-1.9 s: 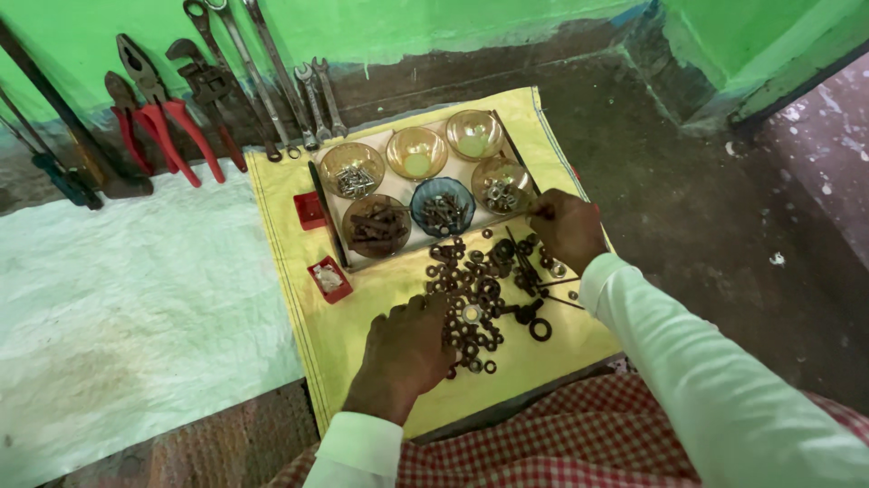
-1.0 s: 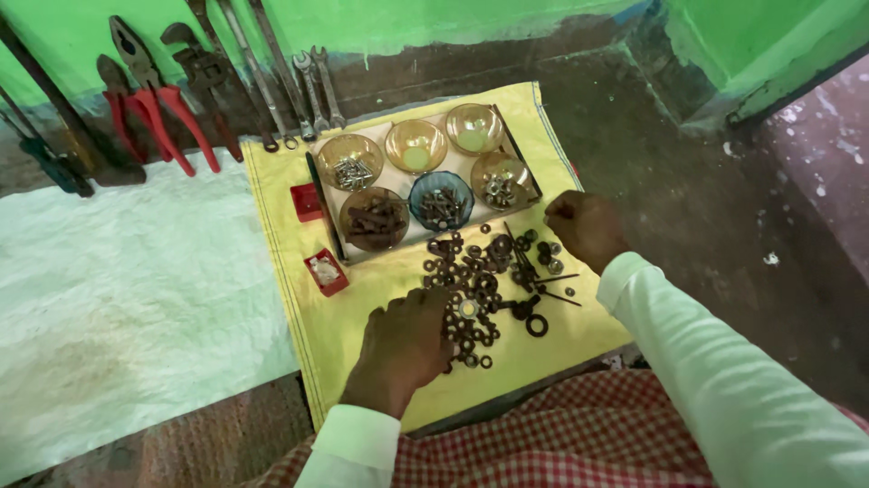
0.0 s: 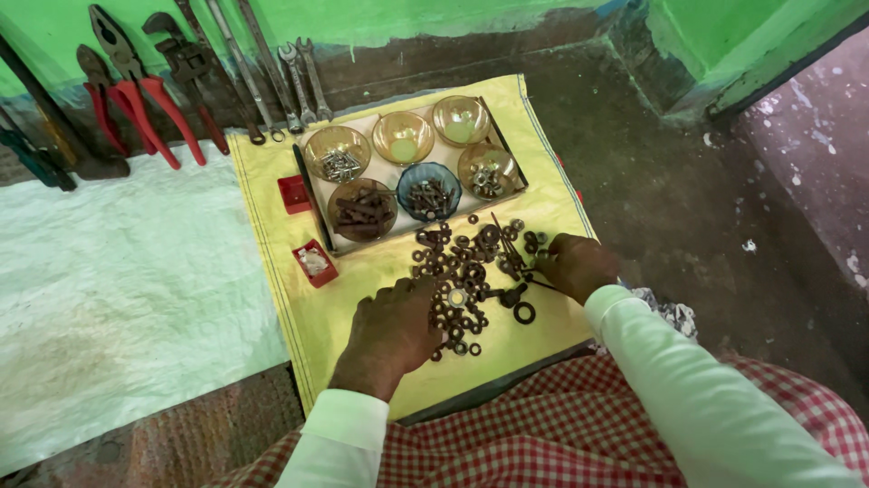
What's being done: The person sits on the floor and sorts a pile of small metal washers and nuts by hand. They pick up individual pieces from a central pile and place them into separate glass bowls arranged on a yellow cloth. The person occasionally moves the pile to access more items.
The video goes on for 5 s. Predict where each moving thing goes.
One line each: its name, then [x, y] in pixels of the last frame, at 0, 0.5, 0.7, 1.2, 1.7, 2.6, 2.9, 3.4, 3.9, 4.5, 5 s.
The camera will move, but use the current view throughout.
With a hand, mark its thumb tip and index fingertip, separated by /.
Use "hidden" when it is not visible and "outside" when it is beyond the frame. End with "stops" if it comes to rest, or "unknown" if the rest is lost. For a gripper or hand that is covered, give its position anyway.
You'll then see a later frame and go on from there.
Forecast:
shiny steel nut: [542, 255] [543, 256] [544, 253] [537, 240] [519, 208] [506, 180] hidden hidden hidden hidden hidden
dark metal nut: [542, 239] [542, 239] [542, 239] [542, 239] [542, 239] [542, 239] [542, 239] [545, 237] [542, 240] [544, 235] [518, 211]
right hand: [536, 263]/[554, 252] [536, 260]/[552, 251] [538, 259]/[556, 246] [526, 245]/[539, 232] [517, 217]/[522, 199] [513, 187]/[516, 178] [541, 211]/[541, 203] [541, 244]/[537, 225] [538, 245]/[540, 233] [539, 241]/[543, 227] [509, 217]/[505, 197]

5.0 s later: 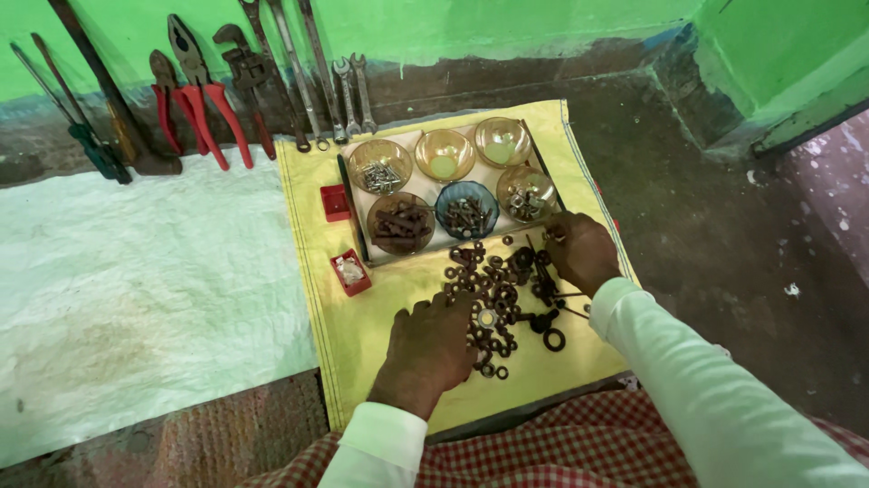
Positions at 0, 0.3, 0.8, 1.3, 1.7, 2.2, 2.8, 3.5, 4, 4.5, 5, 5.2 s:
dark metal nut: [557, 235] [535, 211] [528, 203] hidden hidden hidden hidden hidden hidden hidden hidden hidden
dark metal nut: [552, 250] [552, 250] [552, 250] [552, 250] [552, 250] [552, 250] [553, 251] [536, 220] [512, 200] hidden hidden hidden
right hand: [548, 240]/[545, 220] [528, 220]/[531, 198] [538, 217]/[537, 204] [582, 259]/[585, 250] [571, 263]/[572, 251] [562, 263]/[553, 241] [558, 258]/[554, 246] [534, 229]/[534, 211] [507, 205]/[508, 188] [556, 238]/[553, 227] [577, 283]/[578, 268] [578, 299]/[574, 283]

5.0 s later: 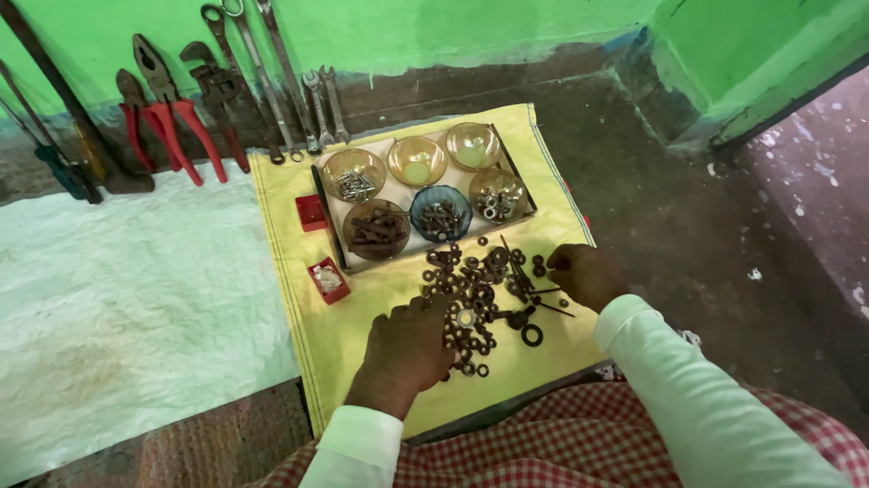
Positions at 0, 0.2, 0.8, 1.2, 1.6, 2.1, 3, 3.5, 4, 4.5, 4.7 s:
thin dark nail: [547, 290] [547, 290] [533, 283] [529, 277] [525, 274] [523, 275] [517, 273] [522, 267] [522, 277] stops
right hand: [551, 278]/[551, 263] [552, 293]/[548, 278] [541, 292]/[541, 281] [544, 292]/[539, 267] [537, 289]/[542, 276] [536, 290]/[536, 274] [529, 273]/[519, 253] [527, 275]/[532, 253] [528, 289]/[537, 281] [528, 306]/[535, 293] [533, 303]/[538, 296]

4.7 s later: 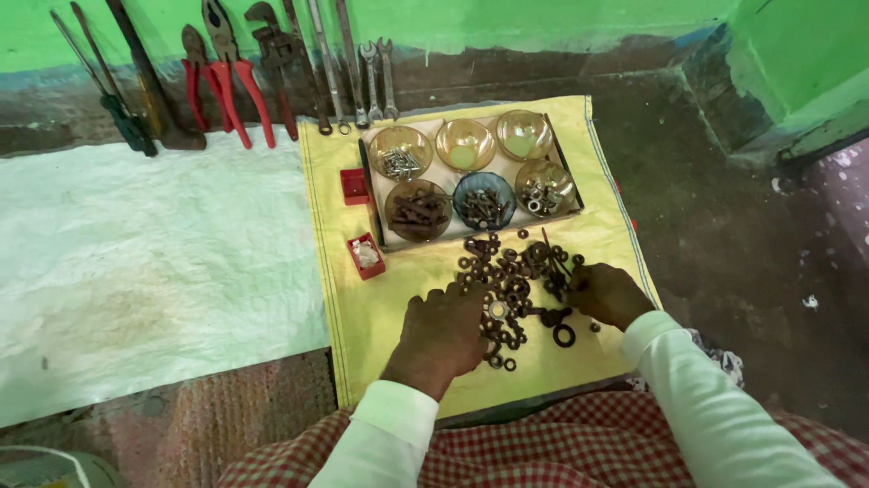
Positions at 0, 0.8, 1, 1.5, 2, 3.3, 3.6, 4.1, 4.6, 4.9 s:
thin dark nail: [565, 271] [563, 243] [563, 230] [554, 152] [533, 128] [524, 140] stops
thin dark nail: [572, 282] [572, 282] [572, 282] [572, 282] [572, 282] [572, 282] [566, 267] [569, 269] [571, 269] [572, 258]
right hand: [570, 299]/[575, 293] [565, 273]/[563, 271] [557, 255]/[560, 263] [549, 181]/[549, 185] [537, 150]/[542, 148] [576, 274]/[576, 268] [564, 280]/[564, 276] [569, 278]/[574, 273] [581, 280]/[589, 280] [576, 272]/[582, 268]

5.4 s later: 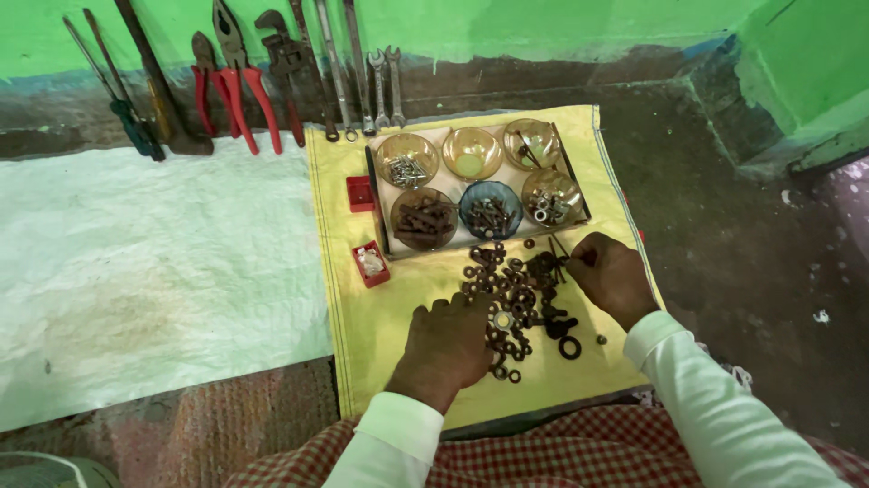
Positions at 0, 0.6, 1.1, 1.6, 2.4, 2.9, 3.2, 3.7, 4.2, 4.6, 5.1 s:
thin dark nail: [562, 249] [552, 199] [534, 155] [529, 146] hidden hidden hidden hidden hidden hidden hidden
long rusty nail: [554, 256] [554, 256] [554, 256] [554, 256] [554, 256] [554, 256] [560, 257] [566, 255] [561, 246] [564, 229] [565, 186]
right hand: [572, 264]/[579, 258] [562, 209]/[565, 199] [544, 174]/[555, 165] [551, 165]/[554, 157] [575, 284]/[576, 280] [568, 287]/[575, 280] [570, 285]/[579, 279] [586, 263]/[592, 259] [589, 247]/[587, 240] [591, 233]/[591, 227] [585, 193]/[587, 185]

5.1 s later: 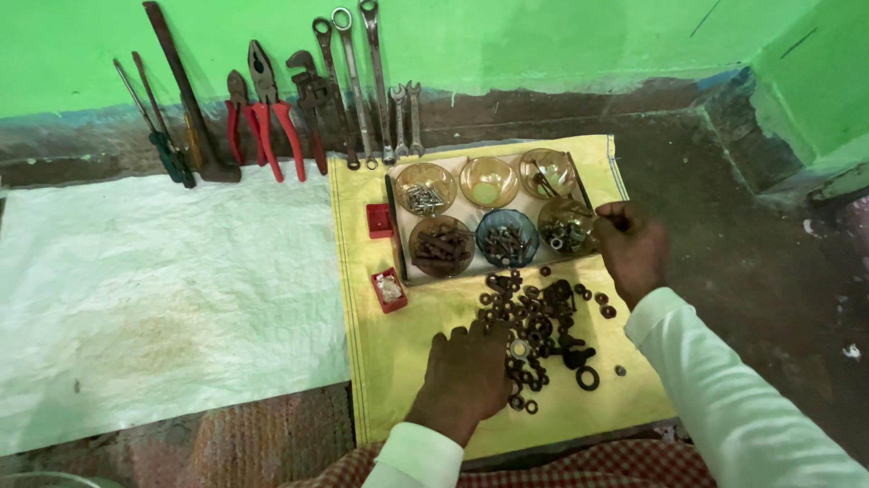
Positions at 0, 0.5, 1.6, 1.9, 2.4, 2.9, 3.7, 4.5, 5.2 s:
long rusty nail: [577, 213] [554, 179] hidden hidden hidden hidden hidden hidden hidden
short dark nail: hidden hidden hidden [578, 303] [584, 302] [584, 306] [574, 289] [566, 201] [546, 179]
right hand: [598, 222]/[599, 214] [569, 184]/[570, 174] [586, 309]/[585, 300] [579, 312]/[576, 297] [587, 306]/[589, 296] [585, 313]/[595, 307] [580, 296]/[582, 285] [569, 211]/[574, 198] [552, 188]/[557, 177]

